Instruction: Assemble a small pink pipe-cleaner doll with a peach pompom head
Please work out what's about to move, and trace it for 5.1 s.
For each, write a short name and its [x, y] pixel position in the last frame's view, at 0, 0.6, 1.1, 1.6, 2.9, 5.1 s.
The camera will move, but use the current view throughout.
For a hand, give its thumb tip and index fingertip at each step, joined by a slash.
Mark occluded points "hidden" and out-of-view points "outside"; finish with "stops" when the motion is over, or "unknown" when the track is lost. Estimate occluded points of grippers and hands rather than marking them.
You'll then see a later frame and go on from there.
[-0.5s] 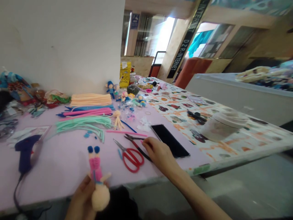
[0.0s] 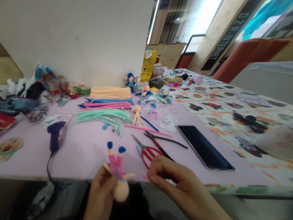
pink pipe-cleaner doll with peach head: [118, 172] [125, 180] [125, 181] [125, 181] [122, 186] [119, 217]
short pink pipe-cleaner piece: [145, 177] [134, 187] [132, 186] [131, 186] [129, 191] hidden
left hand: [116, 172]/[115, 165] [124, 180]/[123, 172] [125, 182]/[122, 171] [124, 183]/[122, 173] [120, 181]/[119, 178] outside/[119, 213]
right hand: [148, 171]/[153, 183] [134, 179]/[143, 189] [134, 178]/[141, 189] [133, 177]/[134, 185] [131, 190]/[135, 196] outside

